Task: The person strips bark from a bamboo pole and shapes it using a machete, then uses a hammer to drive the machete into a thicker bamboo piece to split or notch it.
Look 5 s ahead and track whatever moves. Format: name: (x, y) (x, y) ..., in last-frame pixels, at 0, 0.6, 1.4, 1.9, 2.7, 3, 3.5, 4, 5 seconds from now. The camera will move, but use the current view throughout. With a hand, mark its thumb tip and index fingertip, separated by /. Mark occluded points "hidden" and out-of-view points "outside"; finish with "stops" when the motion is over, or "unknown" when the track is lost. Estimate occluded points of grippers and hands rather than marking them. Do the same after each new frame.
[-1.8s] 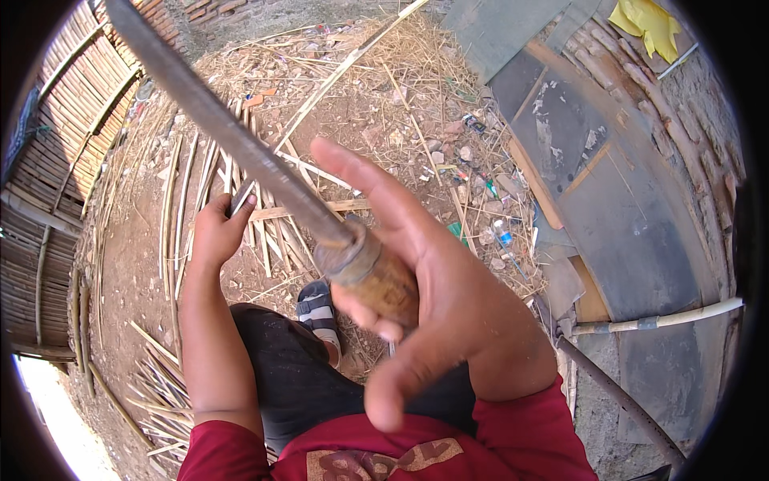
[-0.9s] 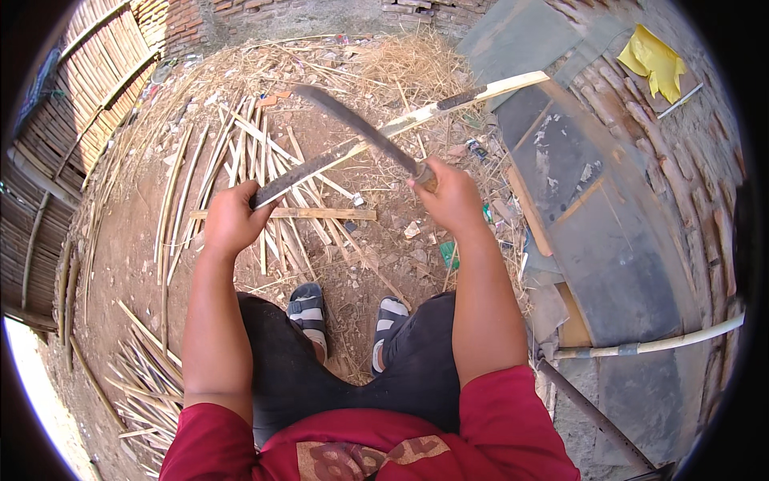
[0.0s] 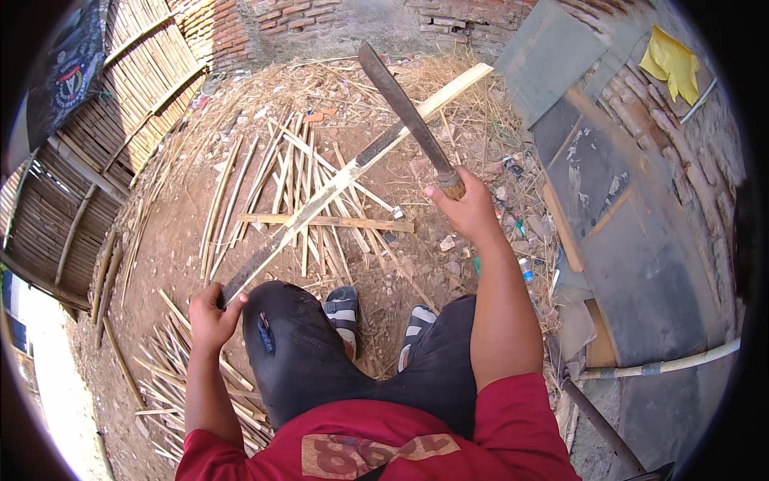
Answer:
machete with wooden handle: (415, 121) (419, 131) (421, 123) (391, 141) (322, 208) (413, 138) (383, 166) (393, 160) (438, 139)
long bamboo strip with dark patches: (342, 180) (344, 176) (358, 162) (348, 176) (332, 222) (332, 211) (327, 200) (330, 203) (332, 192)
left hand: (247, 295)/(222, 305) (256, 288)/(233, 296) (268, 267)/(243, 279) (258, 277)/(233, 287) (238, 308)/(213, 308) (239, 309)/(215, 310) (230, 290)/(209, 289) (224, 293)/(203, 292) (229, 282)/(206, 282)
right hand: (426, 191)/(438, 179) (431, 205)/(439, 194) (440, 190)/(450, 175) (428, 194)/(444, 180) (385, 222)/(399, 207) (425, 194)/(443, 180) (423, 209)/(434, 193) (428, 206)/(445, 192) (442, 175)/(448, 188)

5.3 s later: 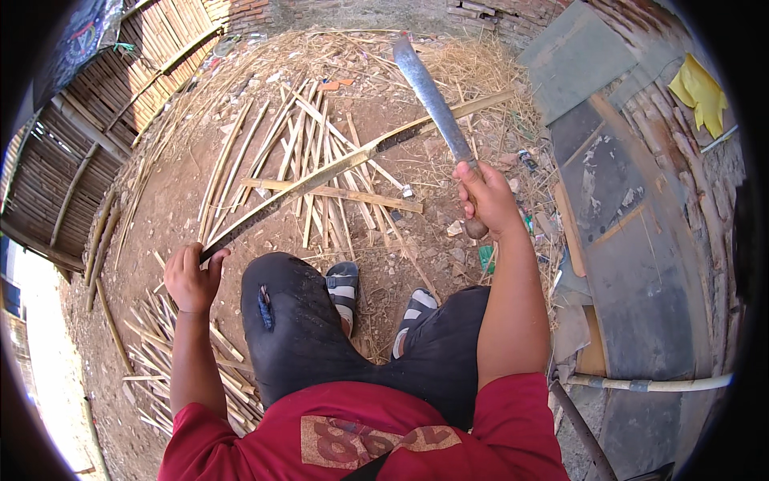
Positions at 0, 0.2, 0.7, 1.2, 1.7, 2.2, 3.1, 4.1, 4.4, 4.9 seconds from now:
machete with wooden handle: (447, 126) (458, 124) (447, 132) (409, 143) (389, 149) (376, 156) (365, 158) (441, 123) (425, 132) (464, 124)
long bamboo strip with dark patches: (346, 162) (348, 161) (350, 160) (353, 153) (348, 155) (343, 159) (342, 160) (348, 140) (355, 140) (352, 150)
left hand: (225, 249)/(200, 249) (227, 247)/(201, 246) (228, 237)/(204, 239) (231, 231)/(206, 237) (234, 234)/(210, 232) (244, 232)/(217, 232) (248, 234)/(222, 234) (247, 238)/(223, 239) (249, 236)/(225, 236) (229, 247)/(205, 245)
right hand: (459, 161)/(459, 178) (466, 158)/(463, 176) (458, 167)/(459, 182) (431, 176)/(436, 191) (413, 187)/(418, 199) (405, 193)/(412, 196) (396, 197)/(406, 200) (452, 161)/(450, 176) (441, 170)/(441, 178) (472, 160)/(470, 177)

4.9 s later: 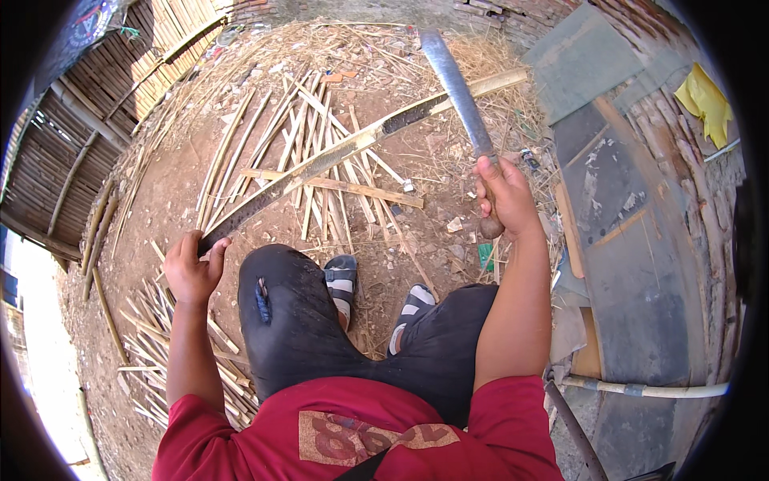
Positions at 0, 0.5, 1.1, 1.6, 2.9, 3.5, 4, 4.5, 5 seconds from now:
machete with wooden handle: (470, 120) (466, 127) (430, 136) (353, 155) (372, 143) (361, 151) (349, 161) (359, 157) (406, 127)
long bamboo strip with dark patches: (354, 143) (343, 152) (341, 156) (350, 137) (361, 149) (370, 143) (367, 149) (351, 165) (347, 166)
left hand: (226, 239)/(202, 236) (216, 248)/(192, 244) (224, 247)/(201, 243) (251, 236)/(229, 243) (278, 230)/(250, 229) (247, 248)/(225, 249) (235, 256)/(216, 259) (232, 259)/(212, 263) (221, 265)/(201, 270)
right hand: (476, 157)/(473, 175) (476, 163)/(472, 180) (448, 177)/(450, 190) (397, 208)/(412, 183) (421, 191)/(432, 170) (428, 190)/(438, 167) (428, 190)/(436, 167) (427, 184)/(440, 168) (451, 172)/(465, 163)

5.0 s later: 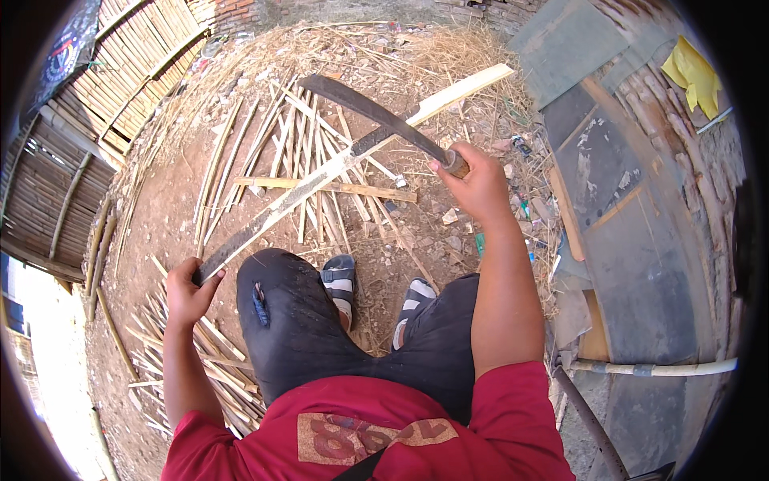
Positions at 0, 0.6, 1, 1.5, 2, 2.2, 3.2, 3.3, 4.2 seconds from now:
machete with wooden handle: (390, 123) (452, 103) (424, 102) (393, 141) (353, 143) (376, 113) (460, 83) (425, 93) (385, 121)
long bamboo strip with dark patches: (336, 166) (326, 180) (331, 168) (296, 213) (271, 180) (285, 127) (435, 72) (432, 56) (409, 82)
left hand: (219, 273)/(201, 279) (209, 283)/(194, 289) (199, 266)/(185, 267) (172, 214)/(163, 212) (144, 166)/(132, 147) (157, 158)/(122, 117) (388, 184)/(367, 175) (375, 173)/(355, 165) (322, 180)/(300, 187)
right hand: (439, 164)/(452, 154) (447, 167)/(454, 167) (439, 168)/(455, 155) (433, 201)/(437, 191) (408, 205)/(411, 185) (411, 183)/(417, 167) (458, 153)/(474, 149) (444, 160)/(461, 152) (431, 162)/(442, 152)

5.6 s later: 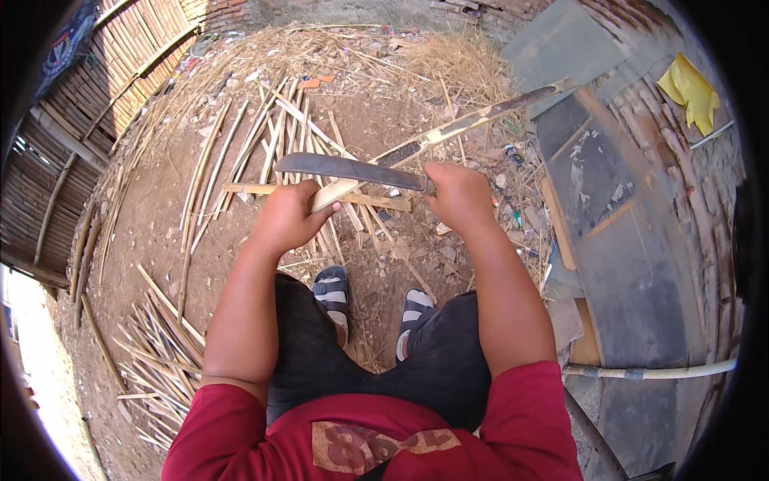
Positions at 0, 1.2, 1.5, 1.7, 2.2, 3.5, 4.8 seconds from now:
machete with wooden handle: (363, 172) (472, 108) (341, 204) (398, 147) (368, 168) (363, 180) (404, 126)
long bamboo strip with dark patches: (433, 137) (412, 139) (375, 180) (355, 178) (352, 180) (350, 196) (355, 188)
left hand: (336, 207)/(314, 205) (292, 233)/(264, 232) (270, 322)/(247, 322) (266, 331)/(247, 334) (264, 326)/(247, 333) (273, 353)/(256, 362) (273, 353)/(257, 359)
right hand: (430, 187)/(439, 175) (472, 164)/(485, 156) (413, 215)/(427, 198) (429, 201)/(438, 186) (419, 203)/(424, 187) (415, 221)/(424, 201) (434, 191)/(442, 170)

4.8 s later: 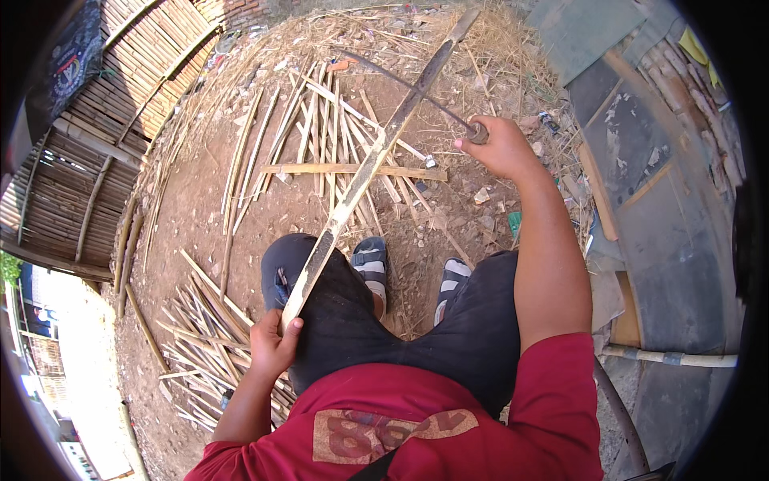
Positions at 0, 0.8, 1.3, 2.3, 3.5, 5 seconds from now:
machete with wooden handle: (417, 90) (358, 183) (360, 176) (361, 166) (473, 78) (368, 149)
long bamboo strip with dark patches: (377, 155) (381, 169) (383, 168) (352, 181) (359, 184) (353, 167)
left hand: (301, 319)/(286, 327) (303, 321)/(287, 328) (303, 320)/(285, 329) (266, 338)/(254, 347) (249, 345)/(236, 352) (252, 336)/(244, 342)
right hand: (452, 151)/(460, 131) (427, 184)/(433, 159) (429, 180)/(430, 154) (437, 169)/(440, 148) (476, 138)/(487, 129) (449, 159)/(454, 143)

